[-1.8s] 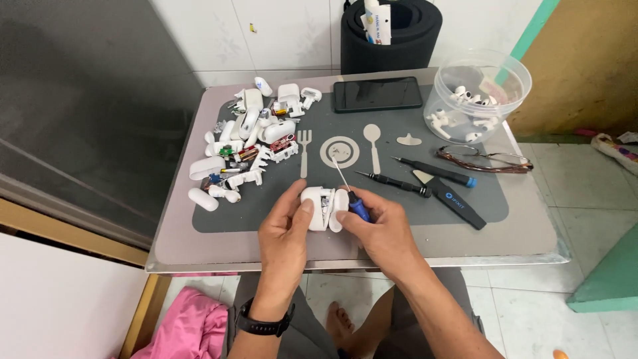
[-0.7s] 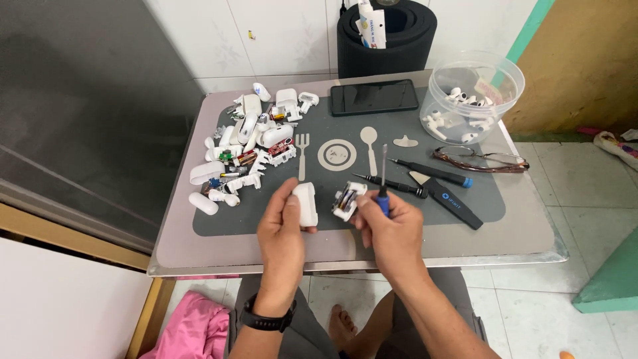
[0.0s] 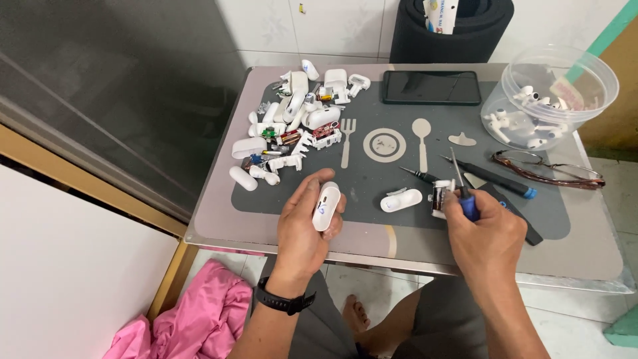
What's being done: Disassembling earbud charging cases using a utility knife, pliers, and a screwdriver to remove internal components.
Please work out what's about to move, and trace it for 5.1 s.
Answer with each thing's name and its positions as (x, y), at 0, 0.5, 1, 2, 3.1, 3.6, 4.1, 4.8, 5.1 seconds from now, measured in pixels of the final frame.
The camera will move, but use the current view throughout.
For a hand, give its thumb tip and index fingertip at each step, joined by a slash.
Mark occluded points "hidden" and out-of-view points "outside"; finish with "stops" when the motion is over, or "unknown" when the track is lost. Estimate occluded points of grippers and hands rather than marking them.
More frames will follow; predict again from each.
white earbud case shell: (326, 206) (360, 209) (317, 162) stops
white earbud case lid: (401, 200) (401, 200) (401, 200) (398, 210) (356, 200) (335, 204) (342, 200) stops
blue-handled screwdriver: (467, 201) (474, 206) (488, 204) (471, 228) hidden (530, 207) stops
black-handled pry knife: (502, 206) (502, 206) (502, 206) (502, 206) (502, 206) (489, 210) (494, 216) (370, 226) (366, 227)
left hand: (310, 182)/(330, 173) (368, 215)/(358, 178) (393, 210)/(381, 185) (402, 221)/(404, 209) (348, 191)/(354, 173) (332, 180)/(349, 185) (326, 174)/(349, 173) stops
right hand: (451, 194)/(458, 197) (451, 204)/(454, 202) (456, 201)/(456, 203) (445, 229)/(441, 218) (482, 227)/(484, 206) (499, 221)/(510, 208) (503, 229)/(512, 220) (382, 243)/(374, 225) (376, 245)/(370, 224)

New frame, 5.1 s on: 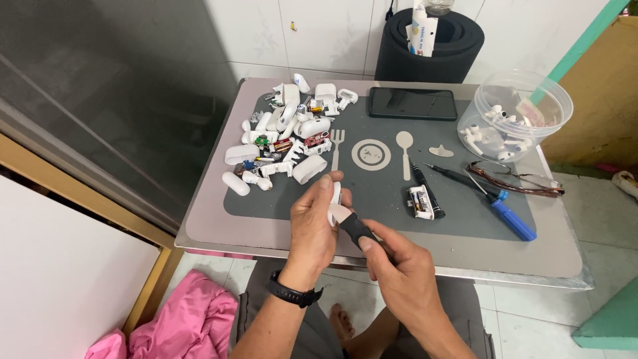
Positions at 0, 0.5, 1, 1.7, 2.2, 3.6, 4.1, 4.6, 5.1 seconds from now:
white earbud case lid: (334, 202) (332, 202) (334, 203) (339, 207) (334, 214) (332, 210) (341, 208) (330, 213) (336, 216)
black-handled pry knife: (358, 230) (360, 230) (359, 231) (365, 235) (362, 242) (354, 244) (356, 244) (356, 241) (361, 243)
left hand: (325, 182)/(339, 177) (322, 181)/(337, 177) (323, 182)/(338, 178) (331, 188)/(345, 182) (312, 184)/(348, 190) (316, 184)/(339, 186) (326, 187)/(347, 190) (317, 187)/(339, 190) (327, 190)/(345, 193)
right hand: (368, 247)/(362, 228) (370, 248)/(362, 231) (367, 249)/(360, 232) (365, 255)/(360, 233) (360, 259)/(349, 247) (354, 260)/(344, 255) (353, 260)/(343, 252) (354, 256)/(346, 253) (359, 258)/(351, 251)

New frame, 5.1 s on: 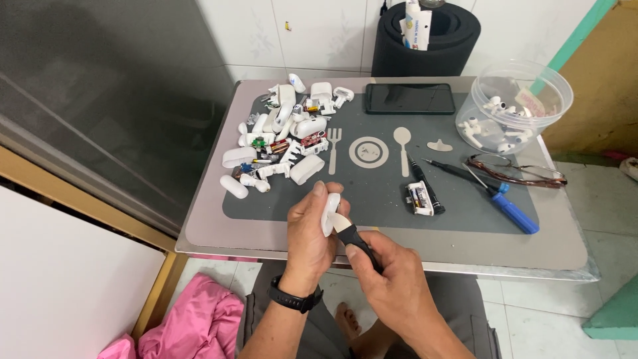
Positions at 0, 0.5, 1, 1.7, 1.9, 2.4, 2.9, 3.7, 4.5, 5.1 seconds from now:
white earbud case lid: (329, 213) (331, 214) (347, 210) (349, 221) (343, 213) (348, 211) (341, 209) (330, 206) (352, 205) (349, 182)
black-handled pry knife: (354, 240) (357, 243) (369, 237) (381, 231) (369, 227) (372, 237) (373, 227) (431, 343) (421, 343) (416, 347)
left hand: (319, 188)/(338, 190) (309, 190)/(345, 193) (341, 199)/(357, 196) (361, 190)/(366, 195) (347, 179)/(356, 190) (358, 181)/(365, 195) (372, 190)/(371, 198) (340, 189)/(344, 179) (356, 183)/(366, 181) (359, 181)/(366, 163)
right hand: (353, 255)/(346, 248) (357, 256)/(348, 249) (368, 253)/(364, 246) (385, 239)/(372, 246) (365, 236)/(355, 246) (368, 237)/(357, 249) (378, 237)/(380, 236) outside (413, 354)/(413, 339) (410, 357)/(410, 345)

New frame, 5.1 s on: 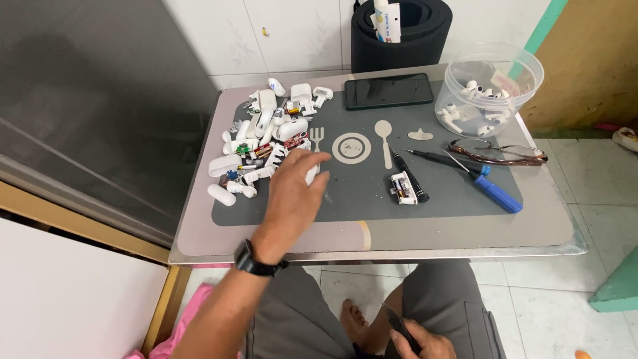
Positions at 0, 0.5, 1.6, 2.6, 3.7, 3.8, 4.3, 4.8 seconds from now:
white earbud case lid: (312, 175) hidden (295, 156) stops
case inner assembly with battery and circuit board: (403, 187) (403, 187) (353, 203) (356, 210) (377, 218) (364, 219) (360, 215) (360, 215)
black-handled pry knife: (401, 329) (400, 329) (446, 201) hidden (430, 189) stops
black precision screwdriver: (408, 174) (408, 174) (408, 174) (411, 171) (463, 184) (454, 202) (471, 191) (427, 200)
left hand: (320, 173)/(325, 155) (317, 150)/(317, 146) (361, 209)/(357, 194) (352, 212)/(363, 193) (374, 227)/(384, 195) (361, 229)/(364, 197) (356, 224)/(356, 208) (355, 223)/(360, 209)
right hand: (395, 339)/(395, 328) (395, 340)/(394, 331) (442, 204)/(444, 186) (417, 192)/(423, 185) (502, 186)/(484, 178) (480, 180)/(477, 160) (446, 193)/(456, 150) (430, 187)/(452, 165)

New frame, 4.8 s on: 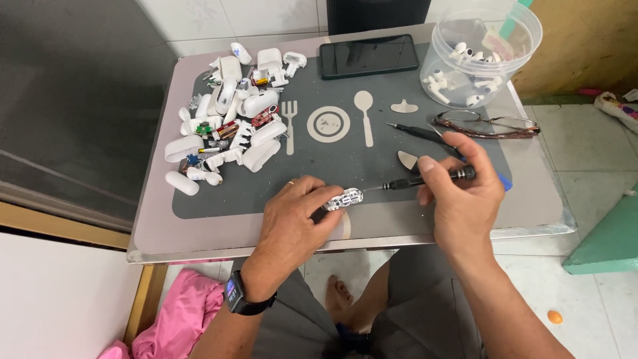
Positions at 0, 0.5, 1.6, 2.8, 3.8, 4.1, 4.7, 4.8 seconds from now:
black precision screwdriver: (418, 181) (414, 193) (413, 194) (405, 184) (414, 183) (413, 184) (419, 184) (414, 189)
right hand: (421, 166)/(445, 139) (410, 178)/(441, 143) (408, 182)/(445, 147) (401, 178)/(439, 136) (415, 178)/(449, 135) stops

